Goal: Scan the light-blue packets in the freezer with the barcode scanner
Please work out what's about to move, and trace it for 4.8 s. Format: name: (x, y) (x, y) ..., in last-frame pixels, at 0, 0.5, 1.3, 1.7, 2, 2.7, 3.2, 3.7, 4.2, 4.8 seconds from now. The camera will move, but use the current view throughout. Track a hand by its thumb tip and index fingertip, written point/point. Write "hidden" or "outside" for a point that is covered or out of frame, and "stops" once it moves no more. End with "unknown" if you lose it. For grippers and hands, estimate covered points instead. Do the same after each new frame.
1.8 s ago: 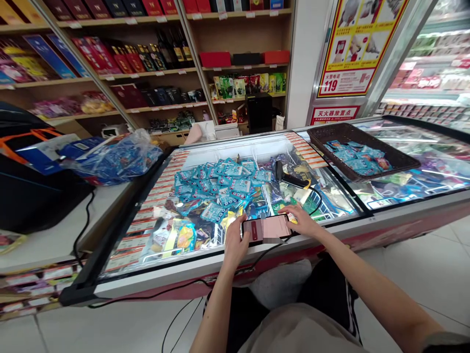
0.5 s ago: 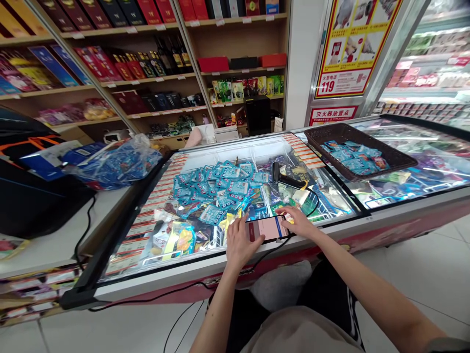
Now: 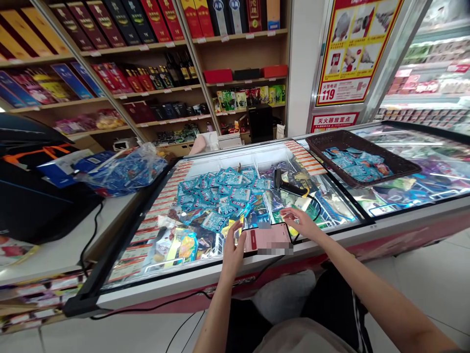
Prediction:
black barcode scanner: (284, 183) (284, 183) (284, 183) (284, 183) (284, 183) (284, 183) (284, 183) (284, 183) (276, 179) (267, 181)
left hand: (243, 234)/(240, 222) (242, 214)/(245, 208) (241, 219)/(245, 213) (243, 220)/(246, 214) (238, 218)/(242, 214) (238, 210)/(228, 197) (231, 204)/(227, 200) (219, 182)/(235, 205) (251, 178)/(264, 198) (273, 187)/(275, 192)
right hand: (286, 220)/(281, 214) (289, 212)/(285, 213) (288, 213)/(283, 211) (287, 212)/(283, 212) (282, 210)/(278, 208) (248, 199)/(254, 189) (253, 190)/(251, 195) (285, 170)/(280, 197) (279, 176)/(278, 189) (267, 196)/(271, 190)

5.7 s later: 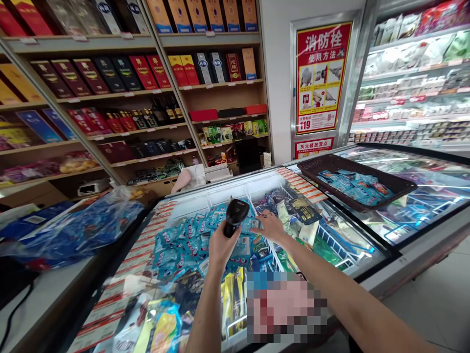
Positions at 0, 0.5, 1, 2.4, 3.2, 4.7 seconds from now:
black barcode scanner: (235, 215) (241, 215) (250, 221) (255, 223) (255, 222) (245, 218)
light-blue packet: (251, 225) (264, 213) (266, 218) (271, 214) hidden (288, 211)
left hand: (240, 228)/(235, 223) (242, 228)/(239, 223) (246, 235)/(245, 227) (251, 235)/(247, 233) (252, 235)/(248, 230) (241, 230)/(237, 221)
right hand: (252, 229)/(257, 217) (267, 212)/(266, 206) (270, 211)/(267, 206) (275, 209)/(274, 204) unknown

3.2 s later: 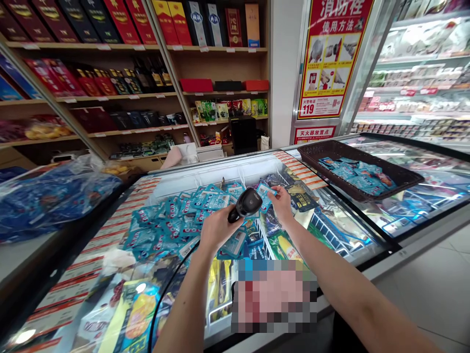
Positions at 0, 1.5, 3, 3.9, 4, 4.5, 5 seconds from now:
black barcode scanner: (246, 204) (234, 199) (238, 203) (240, 205) (241, 206) (246, 210) (248, 211)
light-blue packet: hidden (249, 210) (258, 203) (272, 198) (271, 202) (271, 192) (270, 195)
left hand: (241, 218)/(238, 212) (229, 212)/(225, 202) (232, 215)/(229, 205) (235, 218)/(232, 208) (235, 219)/(232, 209) (238, 222)/(237, 212) (241, 223)/(240, 212)

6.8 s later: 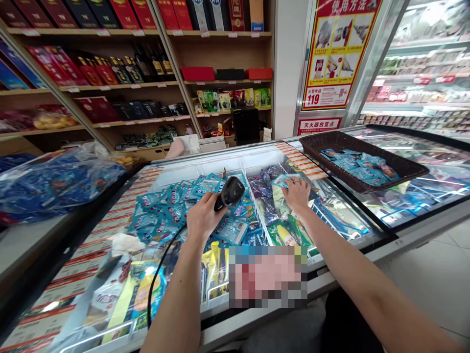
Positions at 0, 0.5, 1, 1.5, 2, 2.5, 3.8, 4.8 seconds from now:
black barcode scanner: (230, 193) (225, 191) (226, 192) (228, 194) (231, 195) (232, 196) (239, 198) (245, 202)
light-blue packet: (234, 230) (234, 230) (232, 234) (240, 216) (259, 198) (260, 196) (269, 183) (268, 183)
left hand: (226, 206)/(221, 196) (222, 203)/(217, 195) (221, 204)/(217, 196) (223, 206)/(219, 197) (226, 206)/(222, 198) (226, 207)/(222, 198) (233, 210)/(230, 201) (236, 212)/(237, 203)
right hand: (283, 188)/(284, 181) (258, 201)/(256, 203) (239, 235)/(242, 217) (247, 215)/(251, 207) (265, 191)/(264, 189) (255, 207)/(267, 190) (276, 187)/(277, 174) (275, 186)/(277, 180)

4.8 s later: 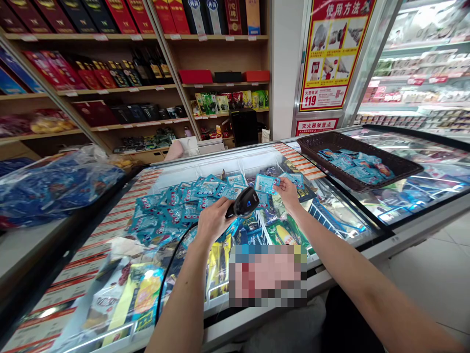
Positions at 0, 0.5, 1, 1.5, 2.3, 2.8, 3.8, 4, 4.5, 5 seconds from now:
black barcode scanner: (244, 202) (241, 202) (242, 202) (236, 197) (236, 198) (241, 200) (244, 203) (244, 203) (240, 201) (234, 197)
light-blue packet: (267, 183) (280, 180) (290, 181) (299, 179) (299, 179) (299, 179) (299, 179) (299, 179) (299, 179) hidden
light-blue packet: (261, 198) (261, 198) (261, 198) (261, 198) (266, 186) (267, 185) (266, 184) (267, 184) (279, 182) (283, 182)
left hand: (235, 212)/(235, 204) (234, 211)/(233, 203) (234, 211)/(233, 203) (229, 208)/(226, 200) (231, 209)/(227, 201) (234, 211)/(233, 203) (235, 213)/(236, 203) (236, 213)/(236, 203) (233, 211)/(232, 203) (228, 209)/(225, 200)
right hand: (273, 186)/(276, 180) (288, 181)/(290, 173) (288, 183)/(288, 179) (277, 188)/(278, 183) (270, 192)/(272, 181) (275, 187)/(273, 178) (276, 186)/(275, 179) (276, 186)/(275, 179) (287, 184)/(284, 179) (284, 188)/(284, 182)

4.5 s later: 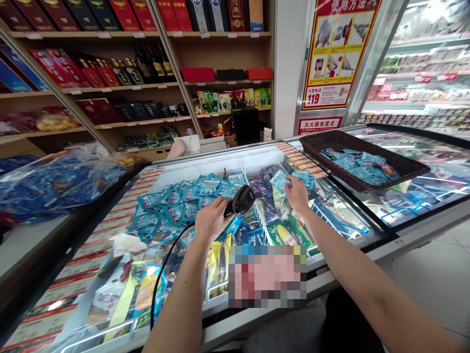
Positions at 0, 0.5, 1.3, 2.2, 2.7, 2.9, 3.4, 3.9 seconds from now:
black barcode scanner: (241, 201) (234, 197) (217, 190) (219, 191) (233, 196) (238, 201) stops
light-blue packet: (280, 181) (284, 182) (290, 181) stops
light-blue packet: hidden hidden (235, 195) (237, 197) (262, 178) (261, 178) (256, 183) (256, 183)
left hand: (234, 211)/(232, 202) (228, 208)/(225, 200) (214, 202)/(208, 196) (215, 204)/(209, 196) (227, 208)/(224, 200) (231, 211)/(228, 202) stops
right hand: (288, 184)/(286, 179) (285, 188)/(285, 182) (259, 195)/(257, 186) (248, 197)/(256, 182) (269, 179)/(273, 177) (268, 181)/(271, 177) (263, 185)/(265, 180) (263, 185)/(265, 179)

